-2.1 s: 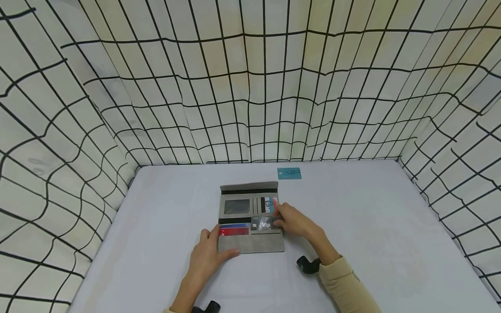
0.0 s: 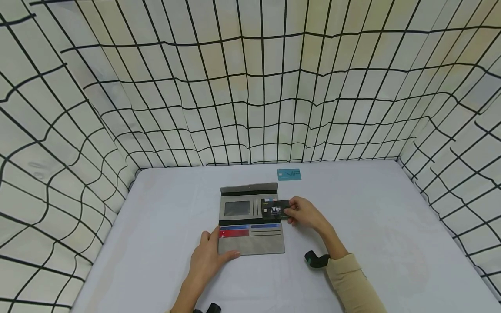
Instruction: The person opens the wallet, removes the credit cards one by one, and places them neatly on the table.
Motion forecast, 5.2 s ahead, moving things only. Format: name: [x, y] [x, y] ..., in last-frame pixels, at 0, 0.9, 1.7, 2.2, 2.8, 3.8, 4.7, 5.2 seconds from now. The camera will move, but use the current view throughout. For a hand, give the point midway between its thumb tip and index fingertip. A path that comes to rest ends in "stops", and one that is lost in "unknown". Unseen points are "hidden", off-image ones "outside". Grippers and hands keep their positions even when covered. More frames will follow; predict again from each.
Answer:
black VIP card: [276, 210] [282, 203] [289, 199] [293, 195] [291, 189] stops
right hand: [276, 209] [283, 203] [289, 197] [293, 194] [292, 190] stops

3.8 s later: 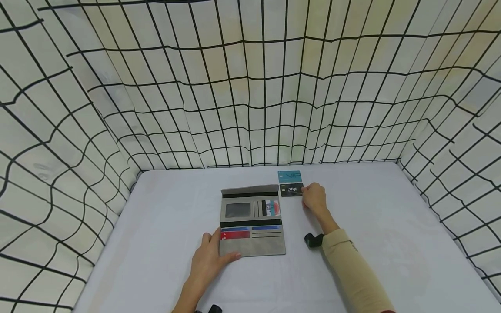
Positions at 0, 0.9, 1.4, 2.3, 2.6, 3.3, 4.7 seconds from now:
right hand: [293, 190] [291, 192] [292, 190] [285, 198] [282, 201] [272, 210] [266, 224]

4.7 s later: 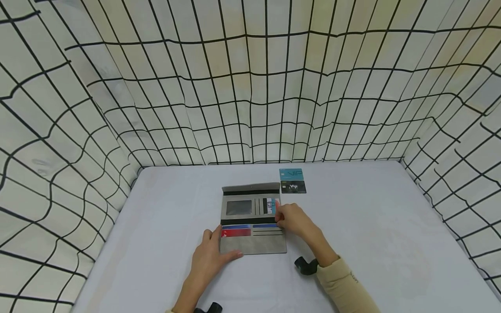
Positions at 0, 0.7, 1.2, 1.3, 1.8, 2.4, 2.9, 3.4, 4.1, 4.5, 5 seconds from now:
blue VIP card: [265, 225] [265, 225] [265, 225] [265, 224] [266, 223] [266, 223] [266, 222] [267, 222] [268, 215] [273, 212] [278, 208]
right hand: [267, 222] [264, 223] [264, 222] [264, 222] [265, 217] [265, 220] [265, 217] [266, 217] [268, 211] [271, 206] [279, 203]

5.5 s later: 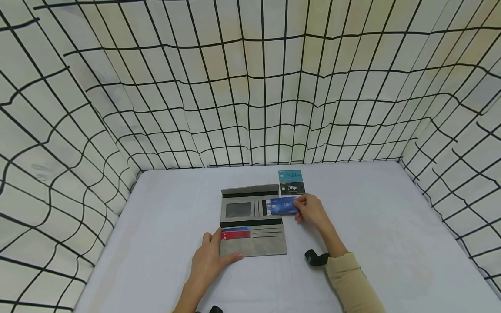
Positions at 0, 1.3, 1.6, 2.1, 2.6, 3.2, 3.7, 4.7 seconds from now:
blue VIP card: [284, 206] [294, 203] stops
right hand: [285, 202] [295, 200] [295, 200] [295, 199] [296, 199] [289, 199] [278, 202] [251, 217]

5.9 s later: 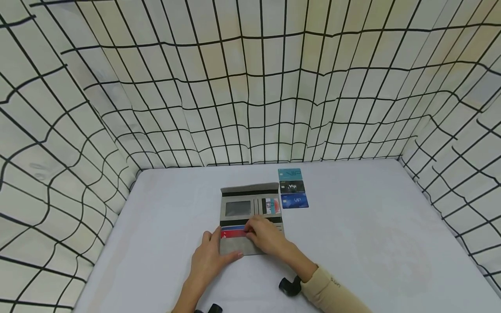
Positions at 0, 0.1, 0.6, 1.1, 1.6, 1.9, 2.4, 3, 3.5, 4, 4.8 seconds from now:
red VIP card: [236, 235] [236, 235] [235, 235] [235, 234] [236, 232] [235, 231] [236, 231] [238, 223] [244, 223] [253, 221] [271, 218]
right hand: [236, 232] [236, 233] [234, 233] [235, 231] [236, 226] [235, 226] [235, 226] [237, 218] [242, 214] [250, 213] [271, 213]

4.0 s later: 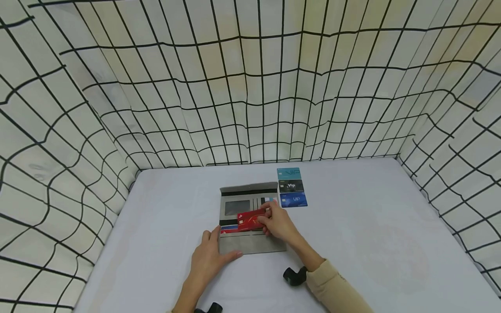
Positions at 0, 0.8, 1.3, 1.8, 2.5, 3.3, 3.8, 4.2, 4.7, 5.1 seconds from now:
red VIP card: [252, 220] [270, 217] [284, 216] [294, 213] [295, 216] [295, 216] [293, 217] [289, 219] stops
right hand: [250, 212] [270, 212] [285, 211] [296, 209] [297, 214] [297, 214] [297, 210] [290, 210] [273, 212] [259, 216]

